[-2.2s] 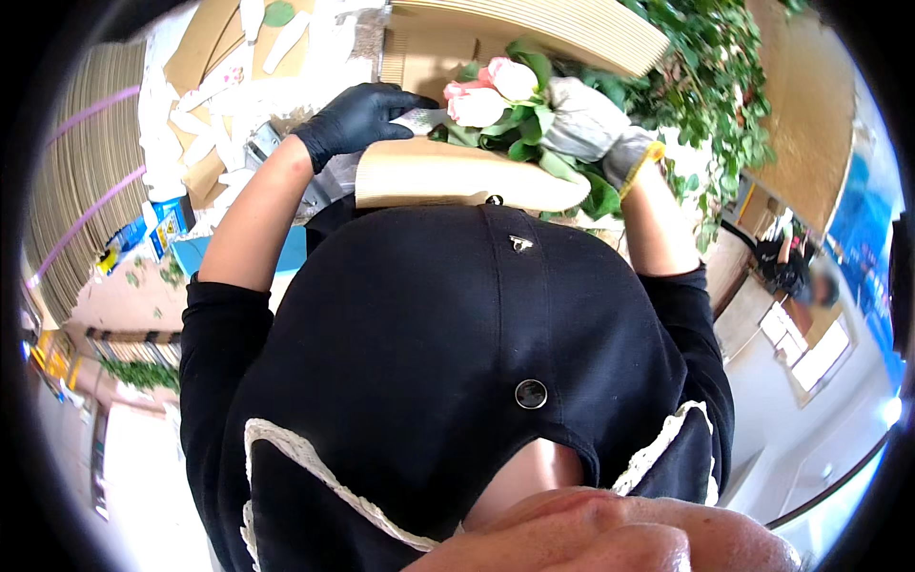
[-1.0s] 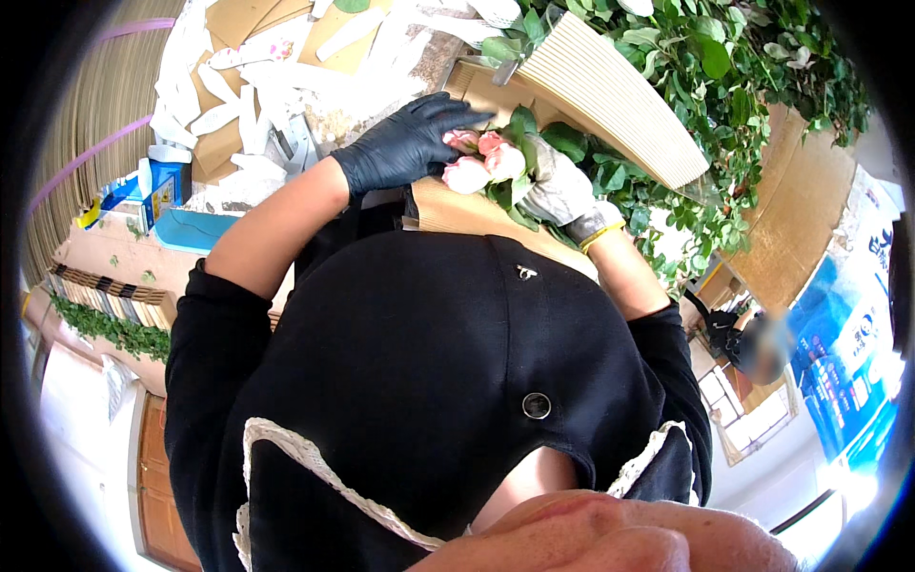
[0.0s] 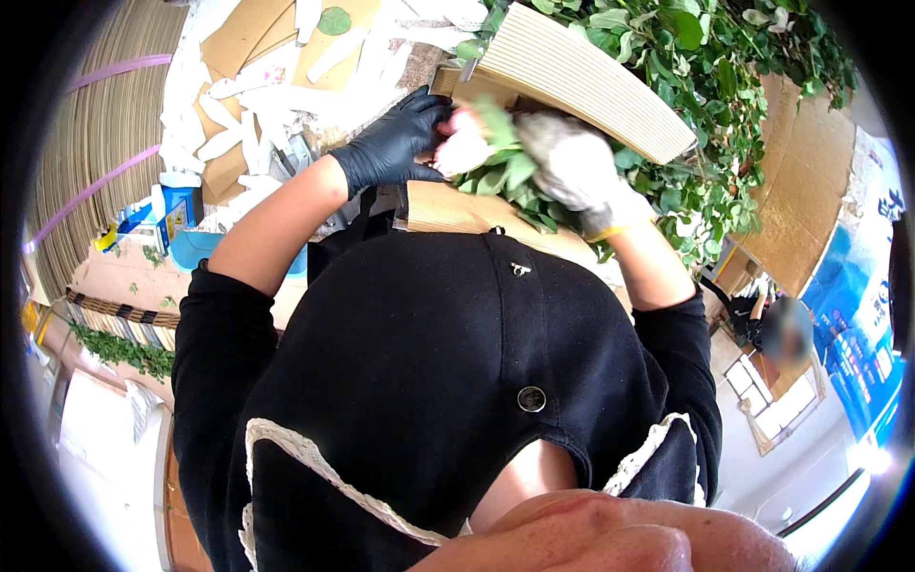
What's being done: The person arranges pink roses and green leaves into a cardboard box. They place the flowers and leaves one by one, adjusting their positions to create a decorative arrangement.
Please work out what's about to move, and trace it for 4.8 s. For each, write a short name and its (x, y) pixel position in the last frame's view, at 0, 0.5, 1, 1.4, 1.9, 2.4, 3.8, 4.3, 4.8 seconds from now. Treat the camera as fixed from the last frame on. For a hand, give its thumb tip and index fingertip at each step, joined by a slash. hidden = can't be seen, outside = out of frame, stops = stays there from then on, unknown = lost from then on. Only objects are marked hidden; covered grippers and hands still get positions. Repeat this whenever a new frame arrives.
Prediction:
bunch of pink roses: (493, 147) (487, 146) (502, 152) (487, 151) (502, 156) (493, 149) (483, 145) (482, 140) (480, 112)
left hand: (434, 169)/(455, 152) (450, 155)/(464, 125) (454, 142)/(475, 127) (444, 134)/(454, 126) (456, 145)/(481, 126) (449, 143)/(466, 115) (427, 149)/(420, 142) (426, 125)/(449, 89) (433, 165)/(451, 128)
right hand: (526, 151)/(511, 120) (513, 125)/(500, 96) (580, 176)/(573, 140) (495, 141)/(496, 124) (563, 188)/(558, 182) (528, 117)/(519, 92) (494, 162)/(495, 152) (477, 157)/(482, 138) (458, 167)/(462, 154)

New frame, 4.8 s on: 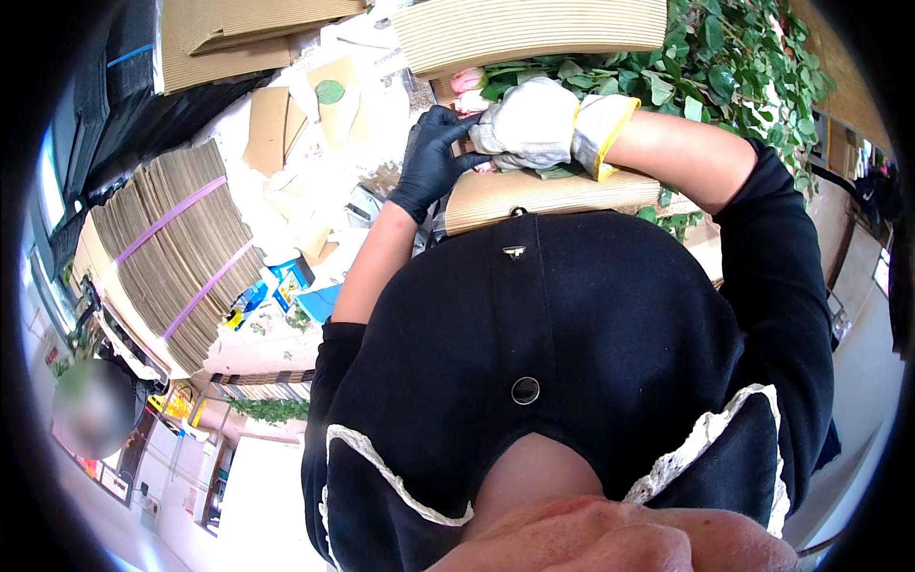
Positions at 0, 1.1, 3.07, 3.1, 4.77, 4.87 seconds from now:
bunch of pink roses: (493, 94) (497, 121) (513, 132) (513, 132) hidden hidden
cardboard divider sheet: hidden outside outside outside (501, 129) (516, 115)
small cardboard strip: hidden hidden hidden hidden (543, 152) (621, 177)
left hand: (485, 159)/(481, 121) (490, 148)/(488, 117) (500, 143)/(503, 104) (499, 141)/(500, 105) (516, 150)/(517, 89) (510, 152)/(515, 88)
right hand: (499, 152)/(498, 139) (524, 122)/(520, 117) (238, 57)/(269, 15) (234, 57)/(266, 21) (551, 130)/(507, 103) (643, 168)/(604, 134)

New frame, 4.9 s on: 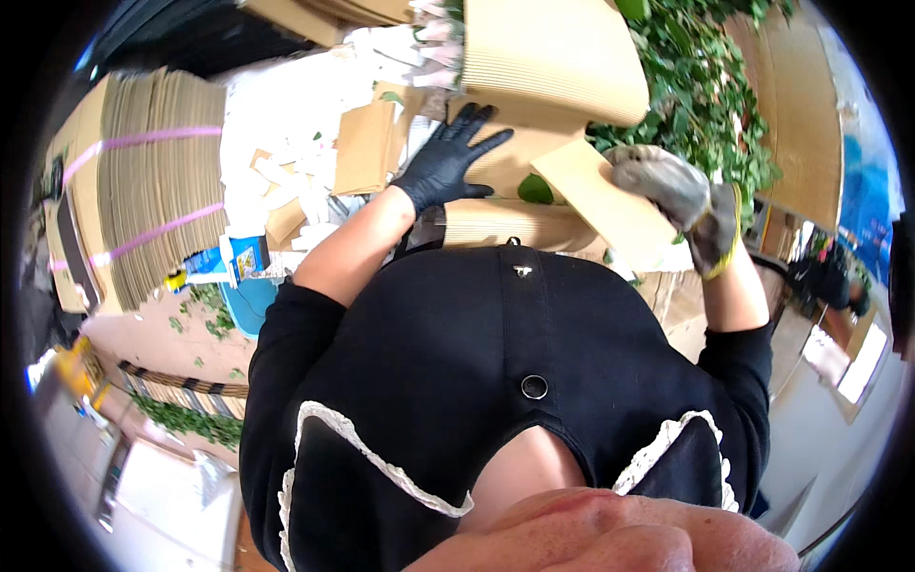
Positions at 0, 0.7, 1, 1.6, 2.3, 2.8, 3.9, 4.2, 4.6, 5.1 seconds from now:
cardboard divider sheet: (508, 154) (559, 147) (559, 147) (559, 147) (559, 147) (559, 147) (559, 147) (559, 147) hidden hidden
small cardboard strip: (603, 200) (499, 170) (485, 162) (486, 151) (486, 151) (486, 151) (486, 151) (486, 151) hidden hidden
pink rose with leafy stem: hidden hidden hidden (588, 3) (621, 39) outside (556, 198) (543, 198) stops
pink rose with leafy stem: hidden hidden hidden hidden hidden hidden (718, 45) (548, 166) (564, 165) (557, 167)
pink rose with leafy stem: hidden hidden hidden hidden hidden hidden hidden hidden outside (667, 4)
left hand: (488, 188)/(511, 133) (472, 193)/(502, 143) (460, 199)/(502, 136) (516, 165)/(544, 149) (549, 170)/(579, 151) (459, 179)/(472, 168) (466, 195)/(492, 177) (460, 200)/(485, 176) (462, 205)/(486, 192) (465, 201)/(481, 170)
right hand: (621, 195)/(599, 165) (508, 145)/(517, 159) (516, 178)/(523, 173) (619, 45)/(612, 25) (654, 59)/(656, 29) (651, 35)/(654, 20) (713, 72)/(706, 51) (558, 175)/(540, 160) outside (706, 32)/(709, 28)

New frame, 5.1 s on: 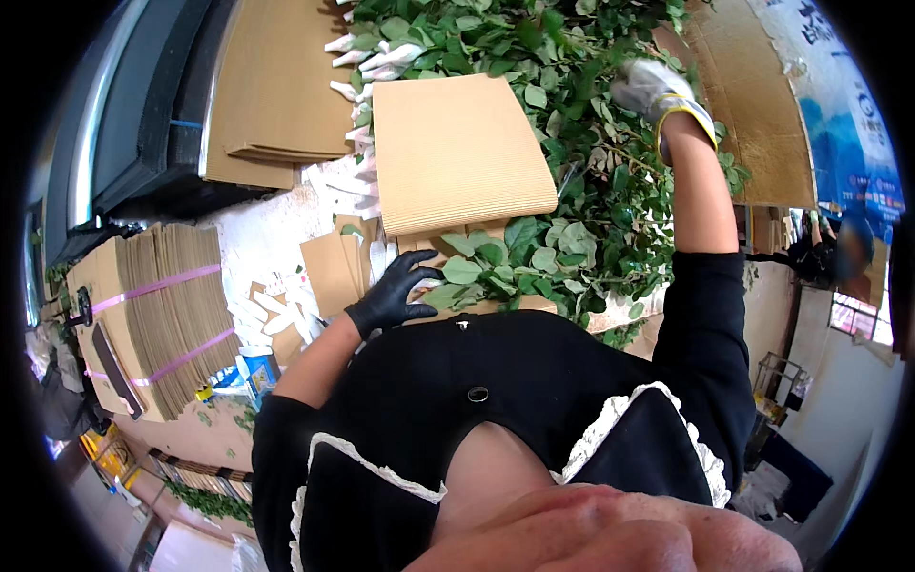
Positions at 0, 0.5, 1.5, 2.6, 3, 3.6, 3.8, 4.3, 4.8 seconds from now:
pink rose with leafy stem: (572, 57) (545, 43) (723, 236) (488, 258) (488, 258) (488, 258) (488, 258) hidden hidden
pink rose with leafy stem: hidden hidden hidden (491, 27) (581, 33) (698, 64) (702, 149) (496, 242) (486, 242)
left hand: (432, 307)/(439, 277) (429, 307)/(435, 269) (424, 289)/(432, 253) (428, 303)/(416, 262) (424, 302)/(415, 262) (428, 291)/(425, 267) (427, 283)/(429, 257) stops
right hand: (618, 70)/(622, 62) (593, 77)/(586, 65) (758, 256)/(745, 193) (571, 22)/(567, 7) outside (704, 58)/(707, 55) (688, 184)/(690, 158) (516, 247)/(501, 223) (565, 109)/(559, 90)

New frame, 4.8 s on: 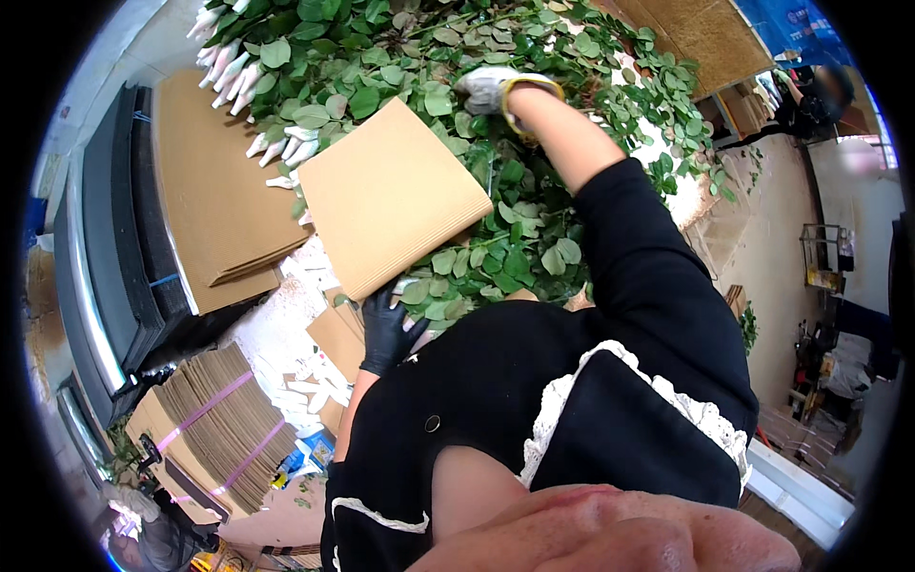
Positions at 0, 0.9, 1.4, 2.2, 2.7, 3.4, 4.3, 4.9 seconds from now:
pink rose with leafy stem: hidden (373, 45) outside (499, 267) (494, 282) (486, 286) (482, 306) (435, 262)
white mesh bud sleeves: hidden hidden hidden (413, 287) (428, 288) (387, 334) hidden hidden
left hand: (426, 319)/(415, 291) (430, 317)/(414, 293) (430, 314)/(413, 286) (435, 302)/(419, 277) (411, 283)/(403, 284) (378, 348)/(379, 346) (424, 297)/(411, 269) (437, 299)/(420, 280)
right hand: (477, 98)/(464, 83) (411, 56)/(401, 44) outside (466, 304)/(455, 291) (481, 296)/(452, 291) (473, 296)/(445, 289) (476, 296)/(457, 287) (444, 266)/(422, 264)

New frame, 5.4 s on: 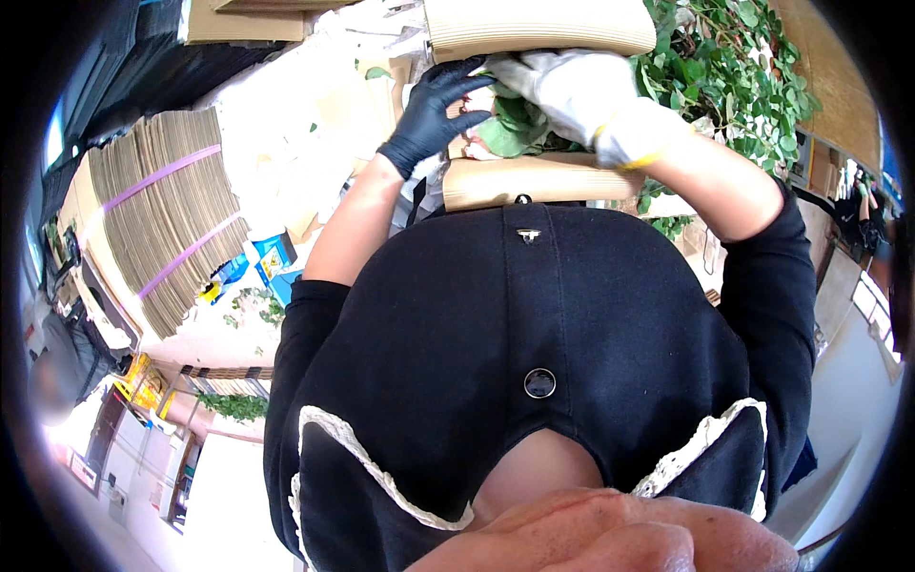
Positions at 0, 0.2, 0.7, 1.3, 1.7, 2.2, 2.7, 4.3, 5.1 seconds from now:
large corrugated wrapping sheet: (539, 39) (539, 39) (539, 39) (539, 39) (539, 39) (539, 39) outside (534, 116) (529, 110)
pink rose with leafy stem: (522, 71) (526, 67) (526, 67) (526, 67) (526, 67) (516, 68) (542, 55) hidden hidden
stack of small cardboard pieces: (357, 114) (357, 114) (357, 114) (357, 114) (357, 114) (357, 114) (357, 114) (357, 114) (291, 112)
left hand: (481, 113)/(485, 79) (439, 122)/(440, 99) (480, 141)/(486, 105) (484, 135)/(488, 101) (487, 137)/(489, 101) (487, 137)/(489, 104) (484, 128)/(488, 94) (480, 165)/(479, 152) (476, 163)/(476, 145)
right hand: (541, 87)/(516, 68) (549, 115)/(529, 84) (514, 95)/(524, 87) (516, 131)/(513, 122) (516, 148)/(528, 142) (501, 93)/(486, 69) outside (370, 46)/(357, 31) (358, 50)/(352, 34)

